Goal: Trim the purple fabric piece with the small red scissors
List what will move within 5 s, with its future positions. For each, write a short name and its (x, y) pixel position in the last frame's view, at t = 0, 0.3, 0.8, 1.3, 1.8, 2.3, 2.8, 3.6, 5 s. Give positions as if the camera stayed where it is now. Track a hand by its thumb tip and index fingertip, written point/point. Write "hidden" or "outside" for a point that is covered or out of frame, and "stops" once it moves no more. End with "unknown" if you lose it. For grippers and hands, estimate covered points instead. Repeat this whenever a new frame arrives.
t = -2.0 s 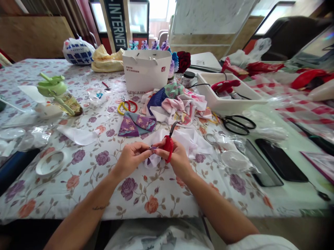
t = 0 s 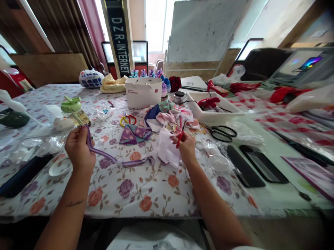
small red scissors: (181, 136) (183, 132) (161, 143) (188, 135) (161, 151) (180, 140) (174, 144) stops
long purple fabric strip: (116, 161) (121, 159) (144, 157) (143, 170) (136, 163) (132, 156) (138, 159) (145, 148) (145, 149)
white fabric piece: (170, 147) (171, 147) (184, 147) (176, 144) (179, 144) (173, 139) (171, 139) (175, 142) (175, 142)
left hand: (89, 126)/(87, 129) (107, 121)/(103, 119) (141, 162)/(141, 162) (140, 171)/(141, 169) (136, 154)/(137, 154) (132, 150)/(134, 149) (153, 149)/(153, 149) (142, 154)/(141, 158) (143, 137)/(147, 137)
right hand: (172, 135)/(175, 137) (176, 133)/(182, 134) (163, 147)/(162, 145) (184, 135)/(185, 133) (161, 154)/(160, 150) (179, 142)/(179, 138) (170, 145)/(170, 141) (166, 125)/(169, 127) (155, 178)/(133, 165)

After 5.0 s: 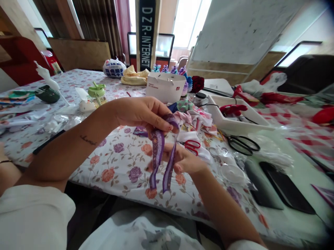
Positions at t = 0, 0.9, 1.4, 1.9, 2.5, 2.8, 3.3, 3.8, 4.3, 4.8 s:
small red scissors: (190, 146) (190, 146) (190, 146) (190, 146) (192, 145) (197, 168) (192, 173) stops
long purple fabric strip: (163, 142) (147, 160) (149, 164) stops
white fabric piece: (192, 144) (192, 144) (192, 144) (192, 144) (192, 144) (198, 145) (189, 122) (180, 116) (188, 140) (124, 106)
folded purple patterned fabric: (142, 131) (142, 131) (142, 131) (146, 136) (150, 140) (146, 137) stops
left hand: (167, 130)/(171, 131) (136, 142)/(133, 142) (138, 123)/(134, 123) unknown
right hand: (176, 169)/(151, 155) (152, 174)/(150, 163) (173, 158)/(178, 159) (184, 138)/(185, 136) (191, 146)/(191, 145) (195, 169)/(195, 165) (192, 158)/(194, 149) (174, 130)/(169, 133) (197, 127)/(180, 133) (193, 145)/(180, 143)

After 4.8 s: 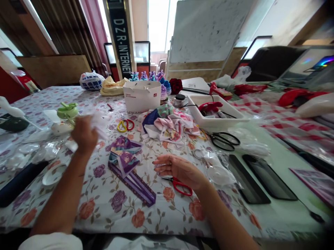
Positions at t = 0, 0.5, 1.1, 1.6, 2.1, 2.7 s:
long purple fabric strip: (134, 183) (134, 183) (134, 183) (134, 183) (132, 172) (116, 153)
white fabric piece: (95, 126) (83, 142) stops
folded purple patterned fabric: (124, 155) (124, 155) (124, 155) (116, 147) (115, 150) (119, 145)
clear plastic bag with white ribbon rolls: (219, 172) (219, 172) (216, 170) (185, 148) (157, 144) (161, 154)
right hand: (170, 158)/(158, 157) (173, 158)/(168, 160) (208, 174)/(224, 167) (184, 157)/(184, 147) (155, 152)/(156, 144) (241, 180)/(248, 179)

